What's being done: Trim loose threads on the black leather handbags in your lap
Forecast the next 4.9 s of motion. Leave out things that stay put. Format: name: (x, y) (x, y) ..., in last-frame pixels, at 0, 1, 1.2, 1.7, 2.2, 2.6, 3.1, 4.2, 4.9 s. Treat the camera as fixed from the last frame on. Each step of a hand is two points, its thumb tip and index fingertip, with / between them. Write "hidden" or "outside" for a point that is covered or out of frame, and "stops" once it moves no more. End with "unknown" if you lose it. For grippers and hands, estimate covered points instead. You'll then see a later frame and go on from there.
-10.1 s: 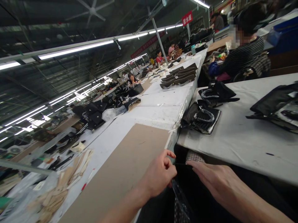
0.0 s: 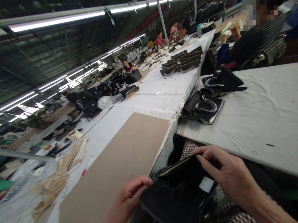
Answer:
black leather handbag: (179, 192) (184, 184) (186, 185) (199, 190) (186, 193) (197, 199) (199, 189) (204, 183) (194, 180)
left hand: (149, 177)/(152, 189) (165, 169)/(164, 175) (173, 174)/(171, 163) (185, 175)/(178, 182) (197, 161)/(190, 169) (177, 186)/(172, 181) (176, 179)/(172, 186) (205, 162)/(214, 164) (209, 155)/(204, 156)
right hand: (200, 158)/(207, 167) (198, 154)/(202, 162) (198, 153)/(203, 162) (203, 156)/(210, 165) (205, 158)/(210, 166) (207, 158)/(213, 164) (206, 157)/(212, 165) (214, 163)/(220, 171) (217, 152)/(218, 157)

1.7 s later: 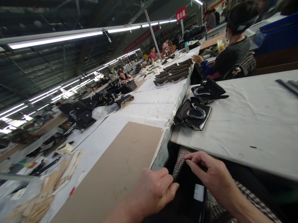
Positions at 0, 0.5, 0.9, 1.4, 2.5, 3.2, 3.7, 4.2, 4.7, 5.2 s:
black leather handbag: (186, 195) (174, 200) (185, 205) (186, 194) (190, 188) (181, 186) (193, 188) (209, 187) (208, 187) (220, 200)
left hand: (174, 182)/(167, 190) (184, 167)/(179, 175) (166, 194)/(161, 189) (165, 186)/(161, 194) (190, 167)/(198, 169) (193, 160)/(190, 162) (175, 141)/(173, 150) (180, 146)/(178, 151) (189, 150)/(185, 157) (197, 153)/(192, 157)
right hand: (189, 162)/(195, 170) (191, 164)/(196, 171) (193, 163)/(200, 169) (192, 162)/(198, 170) (199, 167)/(204, 175) (201, 157)/(202, 162) (233, 169)/(218, 192) (206, 165)/(204, 166) (221, 185)/(215, 162) (240, 211)/(215, 183)

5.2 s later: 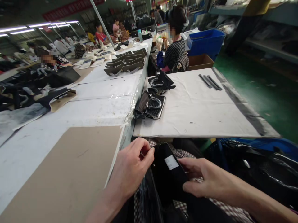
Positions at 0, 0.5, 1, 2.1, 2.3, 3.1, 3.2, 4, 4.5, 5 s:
black leather handbag: (172, 189) (159, 183) (156, 179) (165, 187) (162, 188) (162, 191) (162, 188) (158, 182) (153, 185) (146, 187)
left hand: (151, 149)/(147, 156) (151, 152)/(152, 147) (147, 147)/(149, 150) (145, 146)/(145, 151) (146, 145)/(145, 151) (150, 148)/(149, 153) (149, 148)/(149, 153) (150, 151)/(150, 154) (149, 170)/(145, 152) (133, 162)/(132, 163)
right hand: (186, 188)/(168, 173) (175, 181)/(168, 183) (171, 175)/(162, 178) (181, 152)/(169, 158) (190, 180)/(175, 193) (181, 184)/(190, 188) (178, 176)/(179, 167) unknown

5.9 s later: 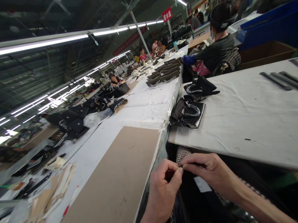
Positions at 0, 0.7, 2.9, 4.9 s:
black leather handbag: (196, 201) (212, 210) (185, 166) (188, 180)
left hand: (181, 169)/(180, 177) (191, 178)/(194, 188) (163, 149)/(168, 150) (183, 177)/(188, 173)
right hand: (184, 166)/(180, 168) (202, 175)/(190, 169) (228, 124)/(224, 117) (188, 153)/(192, 156)

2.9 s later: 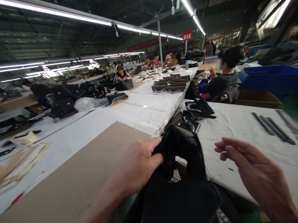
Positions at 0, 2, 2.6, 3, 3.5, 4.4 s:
black leather handbag: (182, 180) (175, 195) (179, 199) (172, 196) (171, 199) (179, 198)
left hand: (162, 157)/(167, 159) (172, 190)/(176, 188) (165, 191)/(161, 184) (157, 187)/(159, 187) (167, 173)/(168, 177) (168, 174)/(168, 185)
right hand: (226, 149)/(223, 142) (182, 167)/(184, 171) (179, 163)/(181, 169) (171, 161)/(175, 166) (172, 165)/(175, 172) (182, 171)/(179, 175)

